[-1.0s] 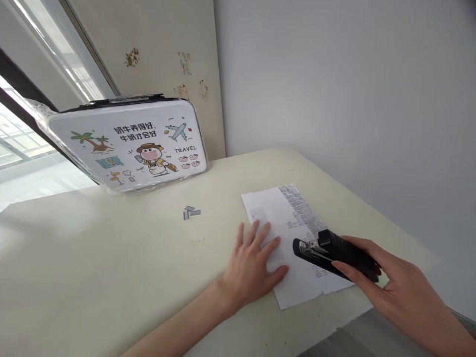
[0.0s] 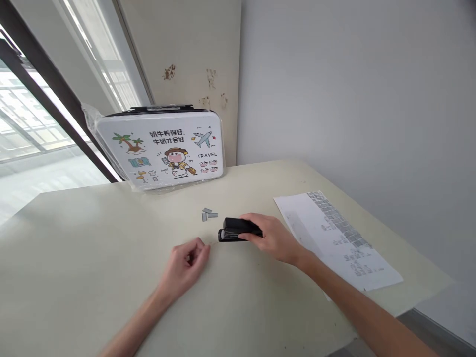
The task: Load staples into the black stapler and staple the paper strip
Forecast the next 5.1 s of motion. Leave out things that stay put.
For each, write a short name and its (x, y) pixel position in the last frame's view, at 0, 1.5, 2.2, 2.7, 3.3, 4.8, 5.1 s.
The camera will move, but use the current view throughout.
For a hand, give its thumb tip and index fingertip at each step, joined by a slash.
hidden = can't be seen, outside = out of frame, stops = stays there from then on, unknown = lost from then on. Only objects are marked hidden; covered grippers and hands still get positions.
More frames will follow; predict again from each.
black stapler: (239, 230) (217, 250) (225, 232) (206, 204) (176, 215) stops
small gray staple strip: hidden (198, 258) hidden hidden (186, 259) (353, 222) (353, 222)
left hand: (209, 247)/(198, 264) (184, 234)/(193, 229) (204, 253)/(206, 227) (170, 235)/(174, 232) (168, 232)/(175, 231) (181, 233)/(176, 245) (200, 250)/(177, 265)
right hand: (241, 234)/(237, 226) (229, 256)/(207, 261) (228, 239)/(221, 228) (204, 209)/(203, 199) (178, 217)/(177, 207) (297, 222)/(295, 221) (244, 269)/(243, 274)

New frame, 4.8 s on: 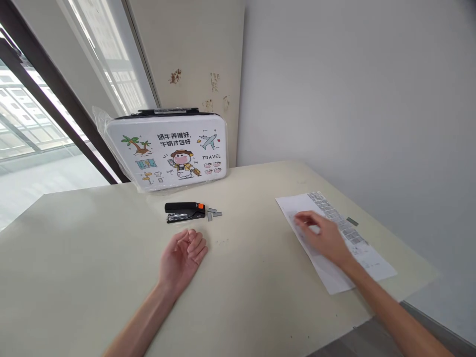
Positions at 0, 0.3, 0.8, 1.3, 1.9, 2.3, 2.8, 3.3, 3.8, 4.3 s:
printed white paper: (331, 239) (331, 239) (331, 239) (331, 239) (331, 239) (331, 239) (328, 241) (328, 244) (272, 270) (195, 286)
left hand: (192, 231)/(187, 242) (210, 247)/(188, 262) (214, 275)/(199, 280) (206, 279)/(201, 278) (203, 276)/(202, 277) (204, 273)/(202, 275) (204, 274)/(201, 275) (205, 273)/(202, 274) (213, 251)/(208, 264) (218, 263)/(228, 238)
right hand: (300, 221)/(297, 219) (252, 264)/(251, 270) (254, 266)/(249, 271) (252, 267)/(248, 271) (253, 266)/(247, 270) (270, 273)/(261, 266) (330, 243)/(324, 224) (324, 242)/(320, 219) (271, 271)/(269, 241) (204, 309)/(215, 262)

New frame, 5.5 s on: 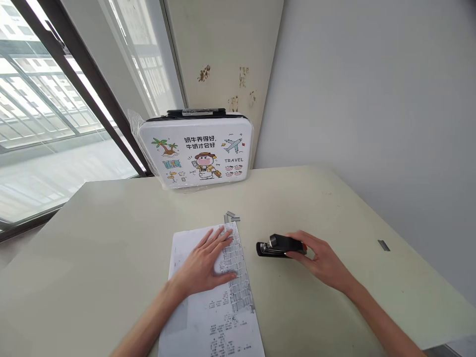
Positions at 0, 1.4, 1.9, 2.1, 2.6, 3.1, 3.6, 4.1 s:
black stapler: (281, 246) (293, 254) stops
small gray staple strip: (226, 218) (226, 218) (226, 218) (226, 218) (226, 218) (223, 209) (258, 242) (265, 254)
left hand: (236, 277)/(237, 241) (214, 247)/(219, 229) (280, 261)/(279, 252) (275, 258)/(274, 252) (253, 250)/(249, 239) (224, 211)/(221, 214) (254, 245)/(256, 244) (262, 257)/(266, 253)
right hand: (290, 251)/(284, 243) (312, 242)/(299, 238) (298, 257)/(295, 243) stops

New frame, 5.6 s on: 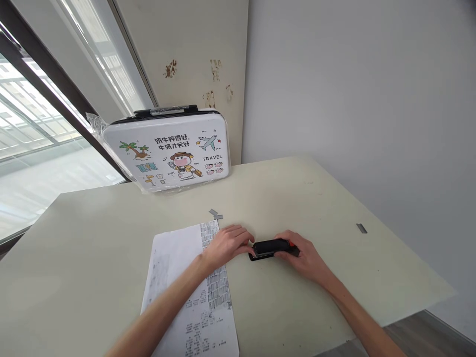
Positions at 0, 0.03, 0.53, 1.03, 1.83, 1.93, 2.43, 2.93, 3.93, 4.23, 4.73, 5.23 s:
black stapler: (274, 249) (274, 249) (274, 252) (275, 273) (271, 301) (265, 303) (260, 303) (260, 304) (262, 302) (273, 299) (325, 287) (329, 279)
printed white paper: (188, 292) (188, 292) (187, 295) (180, 322) (212, 292) (212, 292) (212, 292) (212, 292) (212, 292) (201, 300) (246, 303) (307, 238)
left hand: (259, 251)/(253, 245) (259, 250)/(253, 245) (206, 334)/(218, 296) outside/(215, 356) outside/(258, 332) outside/(259, 333) outside/(262, 338) outside/(263, 340) outside/(257, 341) outside/(223, 327) (224, 353)/(237, 307) (312, 276)/(305, 242)
right hand: (276, 249)/(275, 244) (276, 249)/(275, 244) (276, 253)/(275, 246) (278, 274)/(275, 266) (263, 270)/(252, 260) (251, 273)/(243, 259) (242, 275)/(241, 256) (243, 274)/(242, 256) (250, 270)/(243, 254) (280, 306)/(272, 292) (330, 297)/(326, 281) (334, 289)/(335, 275)

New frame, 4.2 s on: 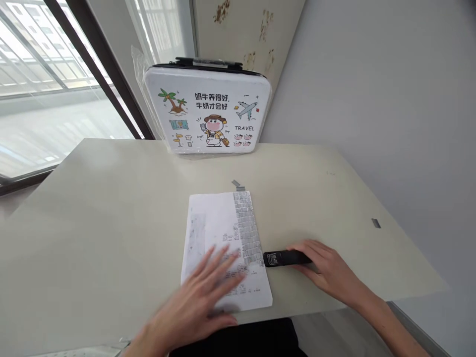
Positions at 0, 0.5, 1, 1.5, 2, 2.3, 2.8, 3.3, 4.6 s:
black stapler: (287, 259) (337, 257) (345, 249) (314, 231) (246, 204) (247, 204) (247, 204) (247, 206) (248, 201)
printed white paper: (224, 248) (266, 257) (325, 216) (331, 218) stops
left hand: (234, 312)/(246, 271) (239, 291)/(257, 258) (322, 249)/(319, 220) (276, 226)/(285, 217) (211, 188)/(214, 191) (209, 188)/(213, 190) (182, 183)/(189, 184) (199, 182)/(209, 187) (230, 209)/(233, 198)
right hand: (294, 265)/(286, 254) (343, 264)/(339, 253) (352, 257)/(351, 248) (321, 234)/(317, 225) (246, 207)/(243, 197) (268, 193)/(255, 193) (267, 194)/(255, 195) (250, 209)/(250, 204) (253, 207)/(248, 197)

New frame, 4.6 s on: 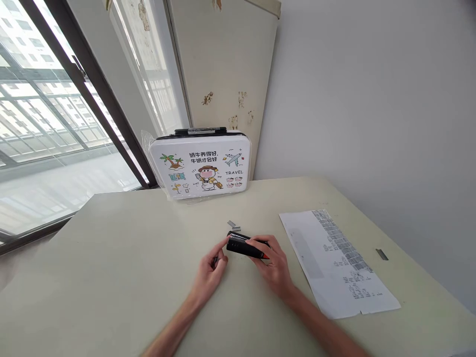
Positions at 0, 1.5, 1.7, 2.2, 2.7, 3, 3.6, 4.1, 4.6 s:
black stapler: (247, 246) (211, 227) stops
small gray staple strip: hidden (226, 261) (292, 247) (397, 269) stops
left hand: (229, 256)/(232, 243) (207, 240)/(226, 236) (210, 240)/(225, 236) (212, 240)/(219, 237) (215, 241)/(217, 244) (217, 242)/(217, 244) stops
right hand: (252, 252)/(246, 243) (224, 267)/(224, 258) (290, 253)/(290, 243) (389, 267)/(394, 270) (297, 289)/(292, 295) (277, 299)/(272, 304) (276, 301)/(272, 307) (276, 299)/(272, 306) (327, 275)/(321, 260)

